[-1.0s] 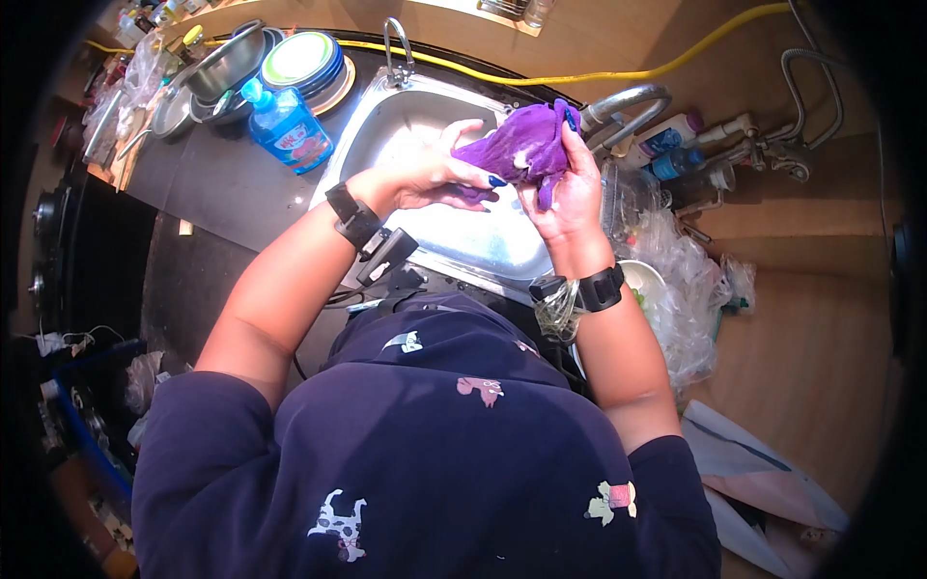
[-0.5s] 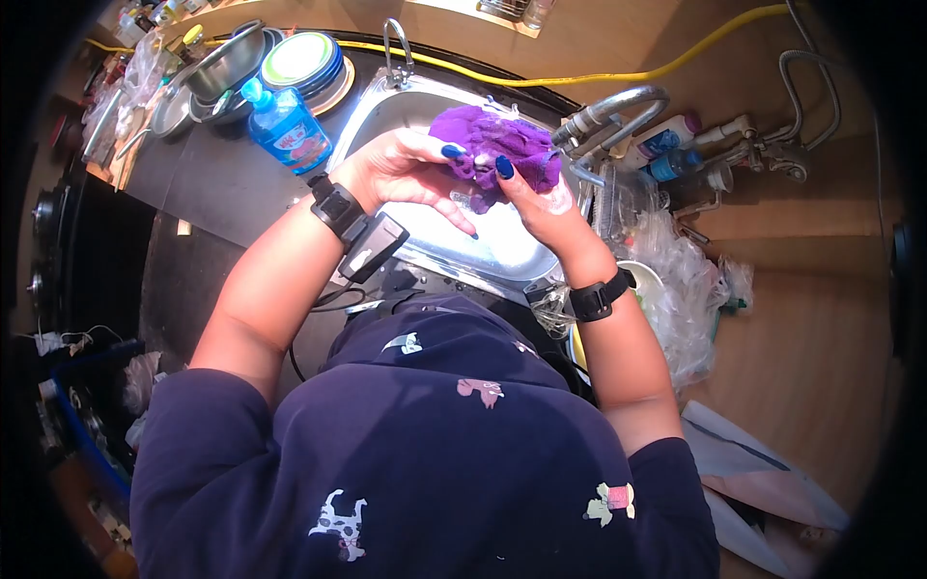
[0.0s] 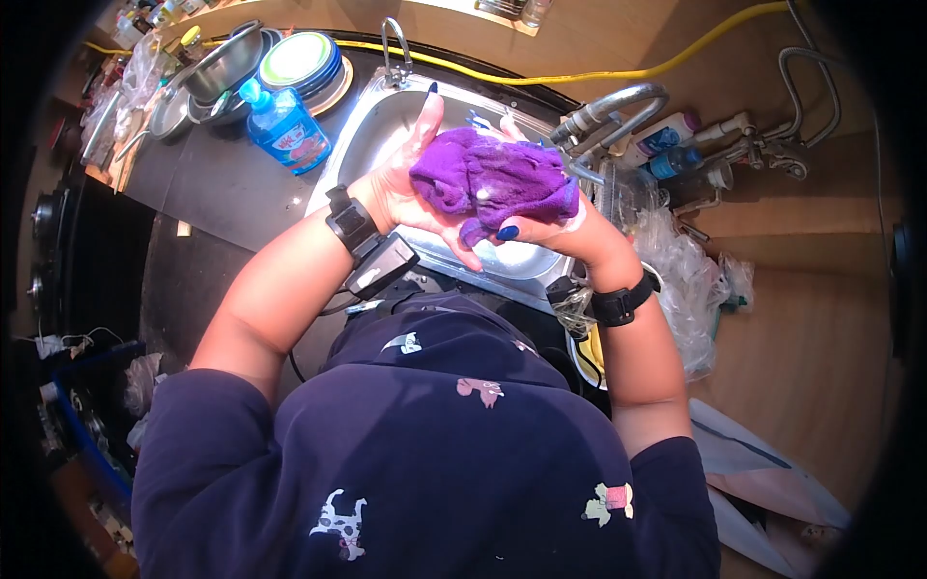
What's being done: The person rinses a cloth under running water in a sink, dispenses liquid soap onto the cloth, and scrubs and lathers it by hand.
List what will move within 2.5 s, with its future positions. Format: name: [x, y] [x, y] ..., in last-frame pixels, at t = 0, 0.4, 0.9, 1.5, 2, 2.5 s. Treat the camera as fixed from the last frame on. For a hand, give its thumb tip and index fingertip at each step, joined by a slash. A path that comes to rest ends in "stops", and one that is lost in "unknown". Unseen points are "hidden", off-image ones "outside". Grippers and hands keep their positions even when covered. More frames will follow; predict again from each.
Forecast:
purple cloth: [494, 178] [524, 184] [537, 173] [540, 167] [540, 168] [539, 183]
left hand: [430, 95]/[522, 151] [493, 213]/[535, 195] [527, 237]/[538, 201] [529, 226]/[555, 195] [522, 195]/[527, 181] [515, 204]/[512, 187]
right hand: [500, 237]/[492, 137] [502, 239]/[494, 170] [501, 218]/[501, 163] [503, 180]/[520, 147] [549, 140]/[533, 120] [557, 127]/[547, 137]

